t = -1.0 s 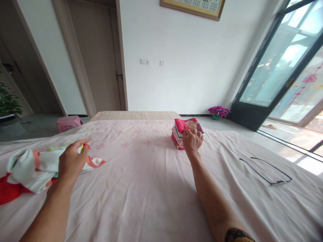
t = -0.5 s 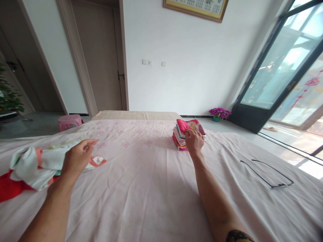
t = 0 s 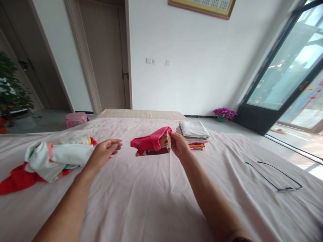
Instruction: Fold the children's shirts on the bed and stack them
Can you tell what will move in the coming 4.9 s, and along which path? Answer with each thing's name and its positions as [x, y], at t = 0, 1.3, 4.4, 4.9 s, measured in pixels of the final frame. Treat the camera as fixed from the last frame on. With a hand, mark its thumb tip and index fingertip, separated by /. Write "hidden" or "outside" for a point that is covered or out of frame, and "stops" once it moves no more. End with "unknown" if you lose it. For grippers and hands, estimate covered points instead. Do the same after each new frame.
crimson cartoon-print shirt: [152, 143] [63, 157] stops
white shirt: [193, 128] [193, 128] [163, 140] [154, 165]
left hand: [120, 144]/[121, 142] [119, 143]/[118, 140] [100, 139]/[100, 134] unknown
right hand: [170, 133]/[171, 135] [160, 144]/[159, 142] [177, 131]/[176, 134] [158, 171]/[153, 157]

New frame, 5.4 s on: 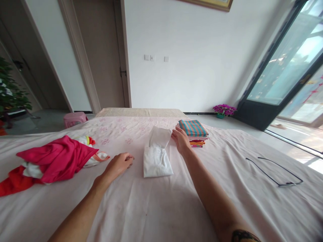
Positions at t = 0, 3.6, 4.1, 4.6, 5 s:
white shirt: [158, 155] [55, 157] stops
teal and orange striped shirt: [193, 128] [161, 137] [146, 169] [150, 162] [149, 163]
left hand: [133, 160]/[135, 160] [116, 162]/[120, 157] [115, 163]/[120, 159] [115, 162]/[119, 157] [115, 163]/[120, 160]
right hand: [173, 133]/[171, 130] [175, 127]/[174, 130] [158, 161]/[146, 157] [161, 140]/[162, 139] [154, 158]/[153, 153]

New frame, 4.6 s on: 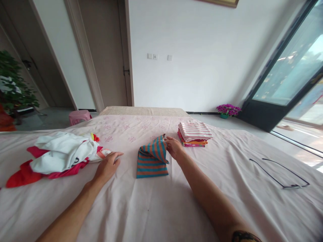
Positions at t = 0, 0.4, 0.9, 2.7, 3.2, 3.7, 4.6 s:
teal and orange striped shirt: [152, 160] [152, 160] [152, 158] [135, 164] hidden hidden [50, 167]
white shirt with pink stripes: [195, 130] [195, 130] [195, 130] [195, 130] [195, 130] [197, 129] [158, 164]
left hand: [118, 158]/[123, 154] [118, 160]/[124, 157] [119, 159]/[124, 157] [98, 137]/[105, 134] unknown
right hand: [164, 139]/[165, 138] [157, 156]/[155, 151] [157, 151]/[157, 148] [161, 148]/[160, 149] [176, 136]/[175, 137] [188, 135]/[188, 132] [171, 142]/[170, 139]

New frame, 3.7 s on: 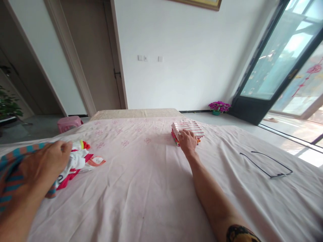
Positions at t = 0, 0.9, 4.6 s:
white shirt with pink stripes: [188, 128] [151, 168] [44, 155]
pale pink butterfly shirt: hidden [186, 130] [143, 161]
right hand: [180, 135]/[180, 131] [164, 143]/[163, 140] [151, 157]/[148, 155]

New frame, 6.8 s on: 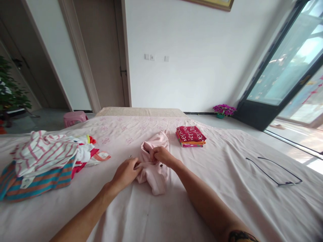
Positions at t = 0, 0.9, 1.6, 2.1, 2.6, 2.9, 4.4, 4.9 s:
pale pink butterfly shirt: [153, 163] [150, 166] [142, 160] [110, 154] [80, 149] [75, 147] stops
dark red lettered shirt: [190, 133] [190, 133] [190, 133] [190, 133] [190, 133] [192, 133] [138, 163] [149, 151]
right hand: [153, 157]/[151, 159] [154, 148]/[153, 150] [175, 134]/[172, 134] [168, 146]/[164, 145] [175, 143]/[171, 137] [185, 140]/[185, 134] [146, 167]/[143, 156] [164, 135]/[166, 137]

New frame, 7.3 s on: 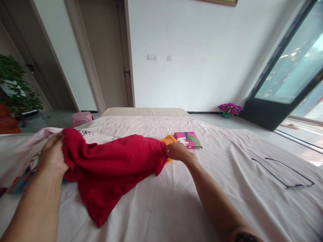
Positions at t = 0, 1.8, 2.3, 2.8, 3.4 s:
dark red lettered shirt: [114, 167] hidden [68, 141] stops
orange shirt: [169, 142] [147, 155] [149, 154] [145, 154] [148, 152]
right hand: [169, 151]/[168, 155] [162, 149]/[159, 143] [172, 145]/[170, 146] [175, 142]/[172, 139] [162, 136]/[160, 138]

